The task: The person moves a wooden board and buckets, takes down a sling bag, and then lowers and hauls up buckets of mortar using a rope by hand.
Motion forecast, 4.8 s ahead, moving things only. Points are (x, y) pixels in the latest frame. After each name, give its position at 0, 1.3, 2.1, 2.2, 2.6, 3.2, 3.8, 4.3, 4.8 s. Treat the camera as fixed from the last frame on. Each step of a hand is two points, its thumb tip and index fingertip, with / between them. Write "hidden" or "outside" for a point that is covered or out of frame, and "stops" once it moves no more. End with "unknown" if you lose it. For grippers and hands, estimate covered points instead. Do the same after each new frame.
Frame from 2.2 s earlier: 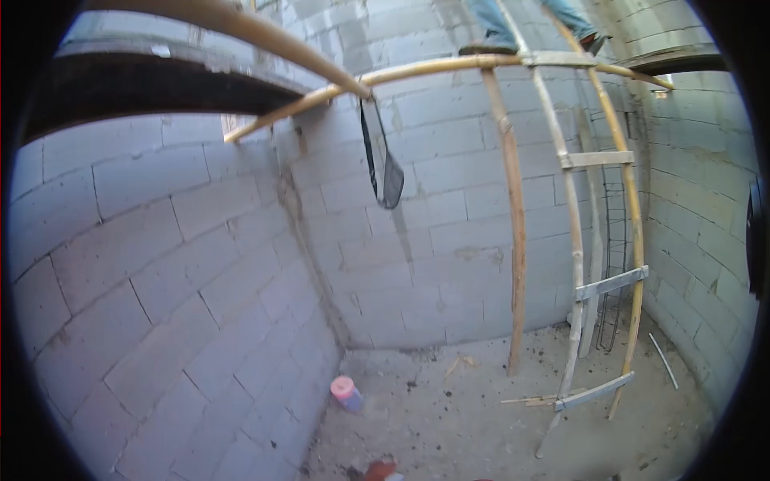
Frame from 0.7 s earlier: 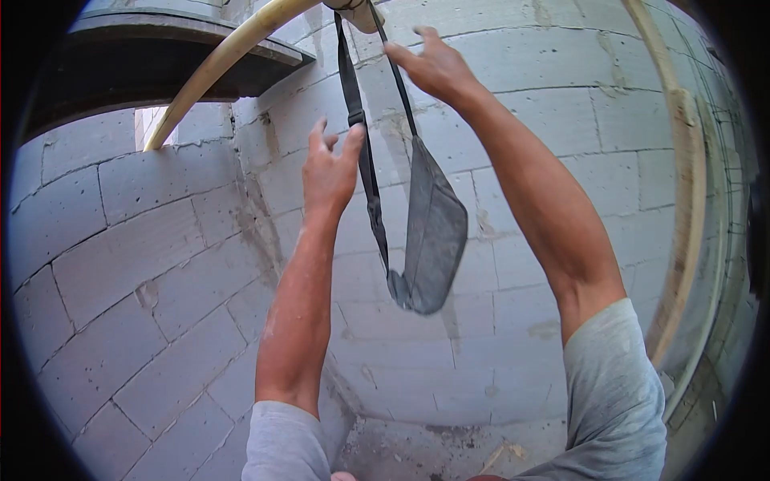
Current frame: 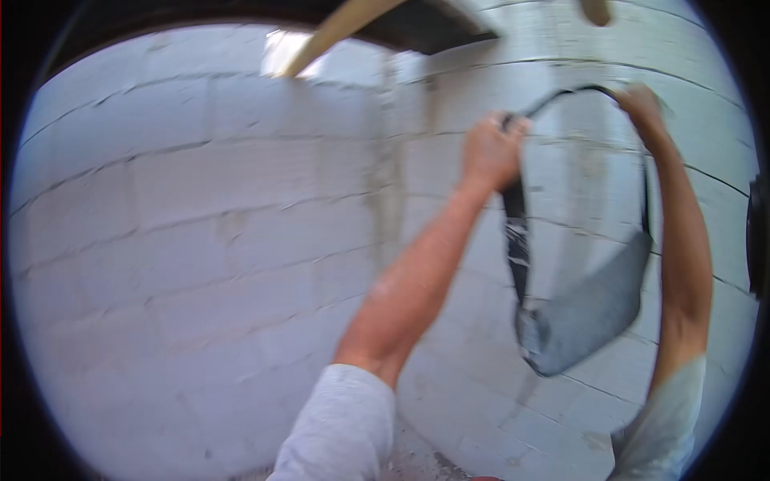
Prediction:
grey Off-White sling bag: (590, 315) outside hidden hidden hidden hidden hidden hidden hidden

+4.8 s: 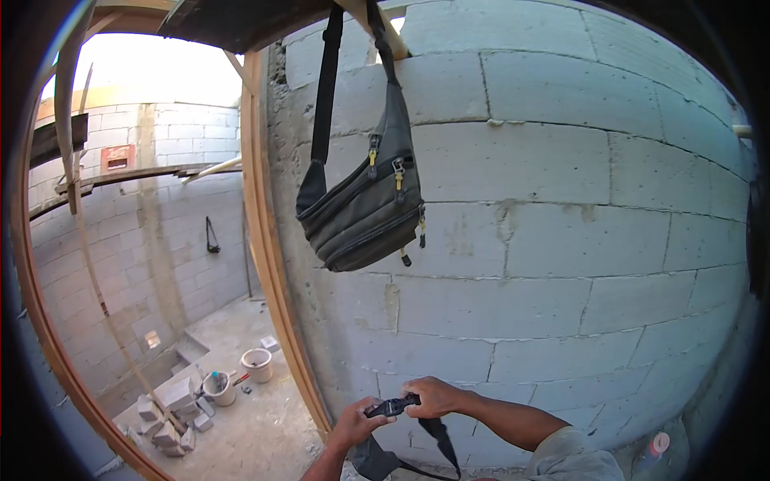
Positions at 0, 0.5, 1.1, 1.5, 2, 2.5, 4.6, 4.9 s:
grey Off-White sling bag: (373, 459) (406, 448) (433, 447) (548, 422) (620, 370) (473, 442) (317, 87) (322, 85)
left hand: (390, 420)/(382, 410) (369, 380)/(366, 377) (399, 379)/(395, 370) (523, 356)/(513, 347) (591, 289)/(575, 290) (376, 234)/(356, 258) outside outside
right hand: (409, 410)/(406, 397) (490, 347)/(492, 340) (636, 304)/(621, 310) (660, 340)/(658, 339) (719, 252)/(718, 242) (666, 123)/(667, 118) outside outside

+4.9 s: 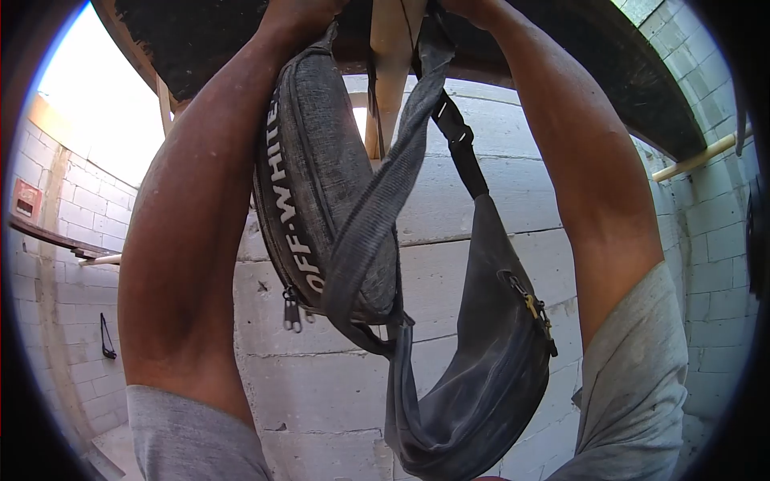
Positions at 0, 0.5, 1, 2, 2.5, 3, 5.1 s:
grey Off-White sling bag: (322, 183) (335, 185) (343, 191) (375, 227) (393, 247) (405, 238) hidden
left hand: outside (342, 3)/(338, 5) outside unknown

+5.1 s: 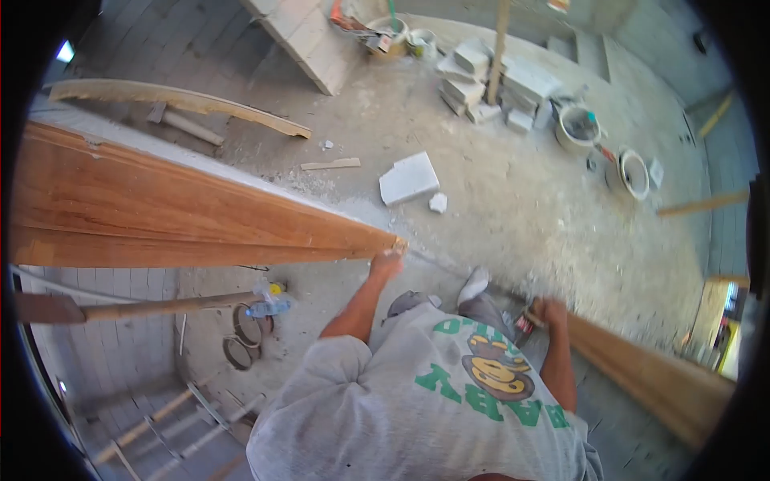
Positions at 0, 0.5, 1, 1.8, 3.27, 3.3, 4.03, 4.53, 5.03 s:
mortar bucket with cord handle: hidden (250, 420) (250, 420) (250, 420) (249, 419) (250, 416) (258, 431) (248, 461) (269, 384)
left hand: (401, 252)/(401, 261) (426, 257)/(428, 263) (394, 381)/(395, 381) (326, 422)/(333, 421) (277, 461)/(277, 457) (276, 461)/(277, 458) (269, 477)/(272, 474) outside (253, 466)/(255, 466)
right hand: (538, 301)/(542, 303) (559, 206)/(562, 208) (478, 264)/(473, 255) (296, 296)/(298, 292) (230, 432)/(228, 427) (229, 429)/(227, 424) (247, 450)/(247, 446) (228, 469)/(230, 463) (256, 415)/(258, 408)

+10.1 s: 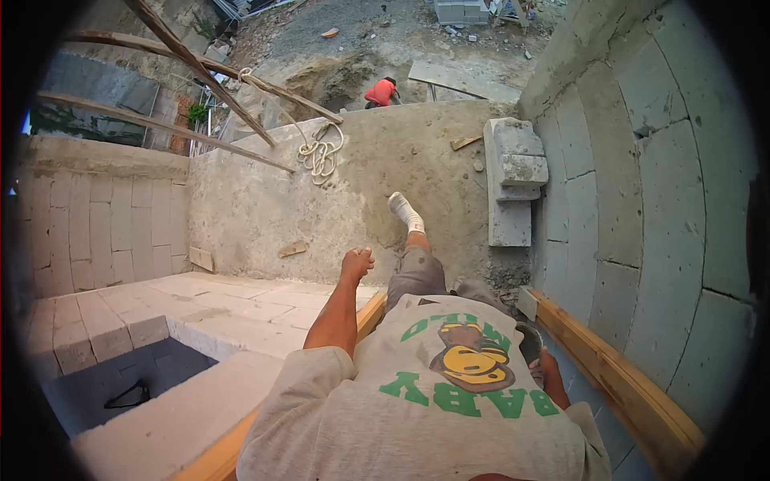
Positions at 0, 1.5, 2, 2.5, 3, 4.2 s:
mortar bucket with cord handle: (528, 345) (368, 11) (276, 18) (308, 29) (383, 24) (296, 21)
white rope: (320, 156) (315, 152) (316, 153) (330, 155) (324, 127) (333, 145)
left hand: (370, 248)/(370, 252) (257, 103)/(252, 108) (267, 100)/(268, 107) (317, 76)/(325, 83) (327, 23)/(337, 31) (329, 53)/(338, 59)
right hand: (545, 346)/(531, 367) (371, 4)/(381, 10) (284, 8)/(290, 13) (313, 24)/(321, 28) (382, 20)/(389, 25) (301, 17)/(305, 19)

